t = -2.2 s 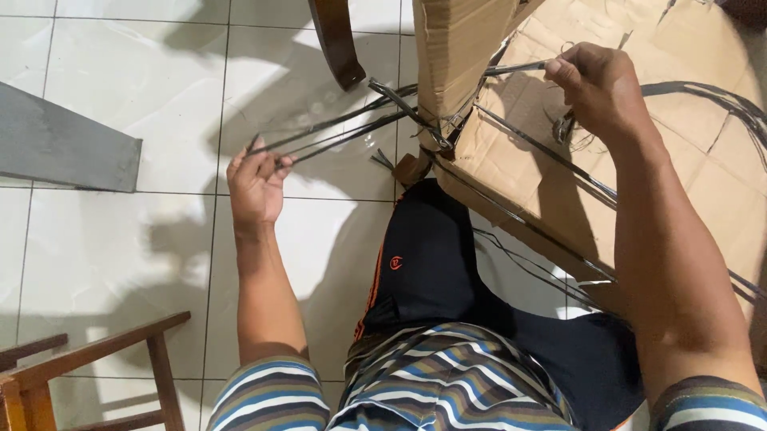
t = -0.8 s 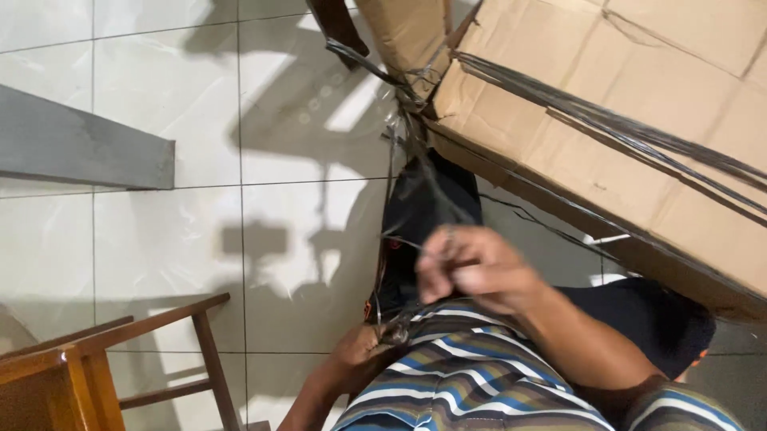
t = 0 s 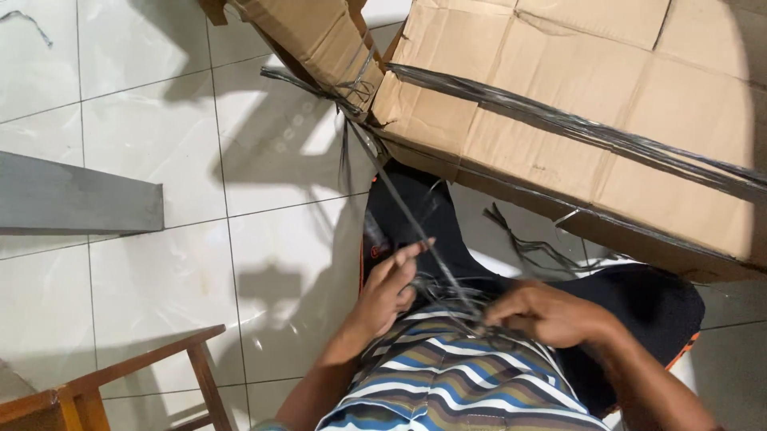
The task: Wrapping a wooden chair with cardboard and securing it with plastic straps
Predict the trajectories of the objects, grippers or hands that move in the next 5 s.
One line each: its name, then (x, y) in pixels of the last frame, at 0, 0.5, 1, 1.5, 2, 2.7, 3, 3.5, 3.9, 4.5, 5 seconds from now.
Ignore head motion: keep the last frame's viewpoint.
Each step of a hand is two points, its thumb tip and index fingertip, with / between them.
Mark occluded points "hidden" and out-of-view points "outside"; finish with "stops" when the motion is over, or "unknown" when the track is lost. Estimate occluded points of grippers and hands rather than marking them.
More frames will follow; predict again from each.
bundle of black plastic straps: (443, 269) (486, 270) (513, 262) (510, 268) (548, 272) (560, 279) (611, 307) (609, 278) (623, 287) (603, 336) (574, 318)
left hand: (407, 259)/(426, 240) (507, 299)/(502, 322) (519, 283)/(525, 264) (528, 318)/(515, 329) (540, 255)/(556, 240) (557, 326)/(551, 325) (571, 323)/(579, 316) (580, 331)/(577, 329) (607, 330)/(592, 327) (619, 331)/(597, 326) (555, 274)/(575, 218)
right hand: (503, 326)/(496, 343) (563, 273)/(541, 267) (586, 313)/(569, 327) (534, 285)/(530, 245) (631, 341)/(617, 349) (585, 295)/(575, 306) (712, 380)/(715, 378) (558, 350)/(555, 297) (545, 350)/(569, 305) (595, 372)/(579, 379) (650, 383)/(633, 382)

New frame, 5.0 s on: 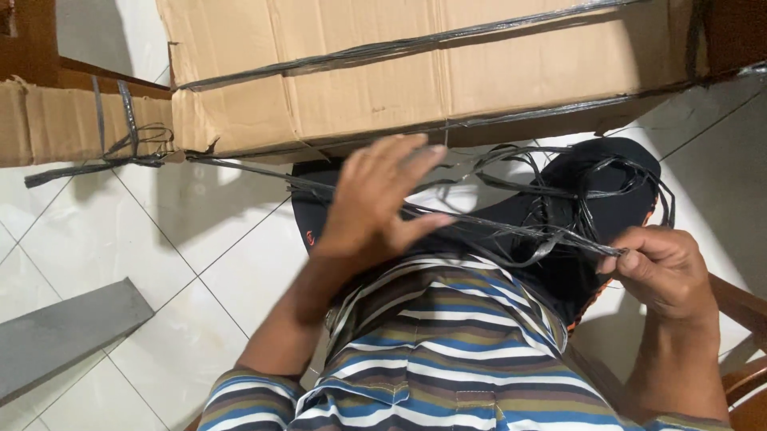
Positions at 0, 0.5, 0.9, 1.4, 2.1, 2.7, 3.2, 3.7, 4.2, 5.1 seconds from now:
bundle of black plastic straps: (527, 230) (510, 223) (519, 213) (520, 215) (507, 202) (546, 217) (600, 192) (618, 185) (609, 185) (551, 193)
left hand: (447, 221)/(440, 152) (353, 200)/(382, 176) (497, 100)/(551, 50) (407, 225)/(407, 164) (458, 210)/(455, 209) (525, 220)/(509, 217) (540, 202)/(513, 197) (485, 174)/(472, 180) (441, 181)/(433, 184) (543, 185)/(534, 191)
right hand: (625, 257)/(610, 263) (625, 250)/(610, 261) (620, 245)/(609, 251) (632, 236)/(620, 244) (662, 181)/(656, 188) (574, 237)/(564, 236) (717, 184)/(708, 201) (766, 196)/(754, 218) outside (570, 222)/(549, 206)

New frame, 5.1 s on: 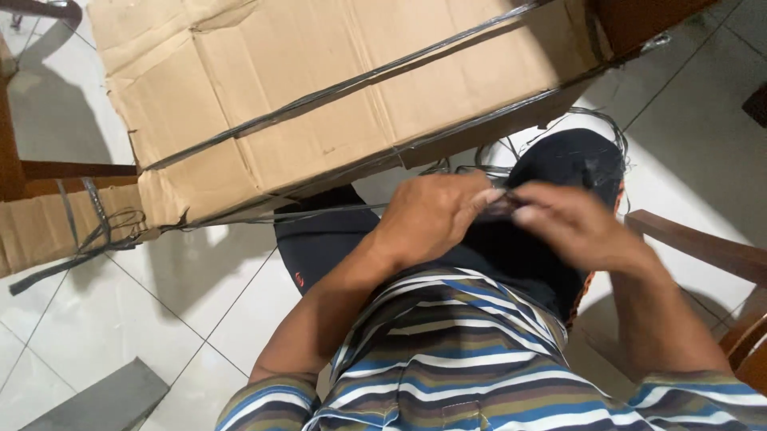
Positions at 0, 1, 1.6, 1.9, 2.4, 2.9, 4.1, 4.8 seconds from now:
bundle of black plastic straps: (503, 198) (580, 146) (609, 127) (634, 103) (637, 107) (734, 130) outside outside
left hand: (489, 195)/(485, 200) (514, 156)/(499, 165) (504, 126)/(523, 37) (506, 121)/(517, 44) (533, 43)/(541, 17) (752, 145)/outside (745, 133)/(712, 155) (461, 3)/(460, 11)
right hand: (530, 220)/(509, 208) (697, 130)/(692, 137) (701, 90)/(701, 117) (729, 38)/(706, 71) (720, 26)/(709, 43) outside outside/(740, 88) outside

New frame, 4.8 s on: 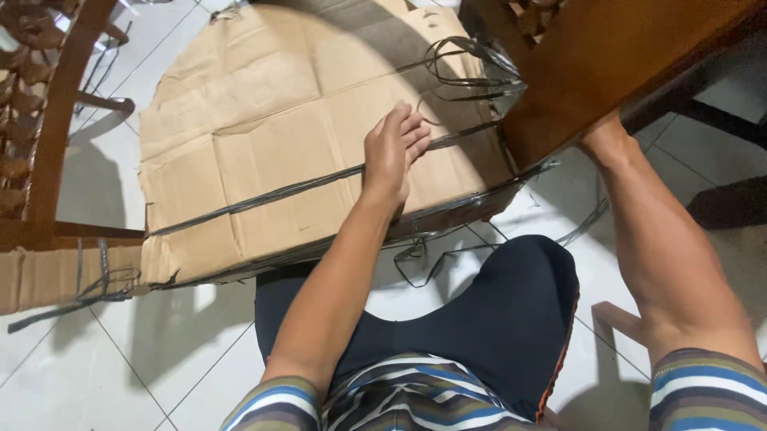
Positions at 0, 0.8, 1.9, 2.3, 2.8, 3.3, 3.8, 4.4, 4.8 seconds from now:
bundle of black plastic straps: (485, 69) (411, 76) (260, 87) (271, 91) (283, 96) (255, 101) (220, 100) (238, 108) (236, 110)
left hand: (401, 107)/(409, 109) (306, 34)/(309, 41) (172, 66)/(189, 64) (167, 70)/(183, 69) (174, 74)/(190, 73) (169, 71)/(189, 76) (156, 64)/(184, 58) (187, 78)/(202, 79) (185, 78)/(200, 94)
right hand: (562, 86)/(563, 90) (613, 134)/(614, 128) (232, 12)/(232, 34) (300, 59)/(305, 41) (310, 71)/(328, 60) (252, 51)/(254, 59) (139, 14)/(138, 26) (151, 33)/(167, 58) outside

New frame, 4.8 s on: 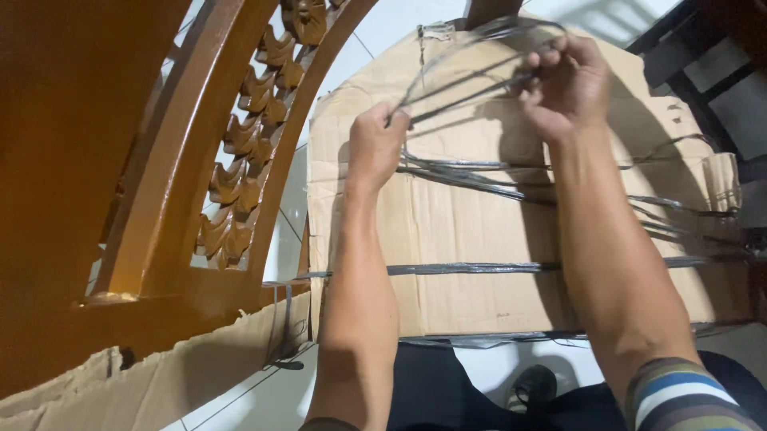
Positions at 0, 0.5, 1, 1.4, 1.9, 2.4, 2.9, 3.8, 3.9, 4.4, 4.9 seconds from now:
bundle of black plastic straps: (449, 171) (460, 175) (463, 173) (463, 178) (475, 180) (490, 191) (477, 205) (487, 125) (485, 119) (491, 102) (485, 102)
left hand: (407, 112)/(406, 131) (438, 132)/(423, 150) (436, 129)/(434, 132) (431, 131)/(426, 147) (429, 135)/(428, 144) (543, 119)/(498, 92) (456, 79)/(469, 92) (466, 8)/outside (473, 2)/outside outside outside
right hand: (559, 37)/(557, 49) (623, 42)/(616, 62) (632, 25)/(618, 35) (603, 55)/(592, 59) (590, 73)/(580, 84) (596, 71)/(583, 76) (591, 67)/(562, 62) (570, 63)/(556, 58) (578, 62)/(566, 60) outside (580, 5)/outside

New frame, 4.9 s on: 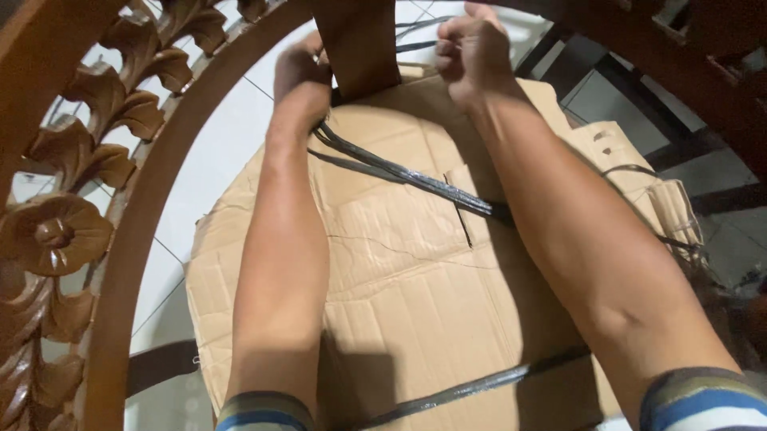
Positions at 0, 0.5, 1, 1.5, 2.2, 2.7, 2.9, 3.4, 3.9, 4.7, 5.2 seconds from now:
bundle of black plastic straps: (389, 170) (438, 139) (454, 168) (477, 184) (463, 193) (471, 208) (481, 205) (524, 258) (534, 269) (506, 284) (519, 294)
left hand: (328, 56)/(342, 35) (302, 34)/(309, 22) (355, 112)/(359, 125) (469, 191)/(471, 184) (446, 201)/(452, 155) (423, 169)/(438, 170) (410, 168)/(433, 167) (410, 161)/(427, 173) (405, 169)/(421, 178) (394, 170)/(416, 173) (389, 175)/(410, 177)
right hand: (451, 22)/outside (485, 152)/(483, 141) (480, 146)/(475, 156) (488, 130)/(483, 145) (477, 183)/(470, 186) (496, 199)/(498, 182) (490, 217)/(502, 203) (435, 304)/(437, 298) (566, 346)/(564, 333) (567, 289)/(571, 299) (576, 337)/(581, 323)

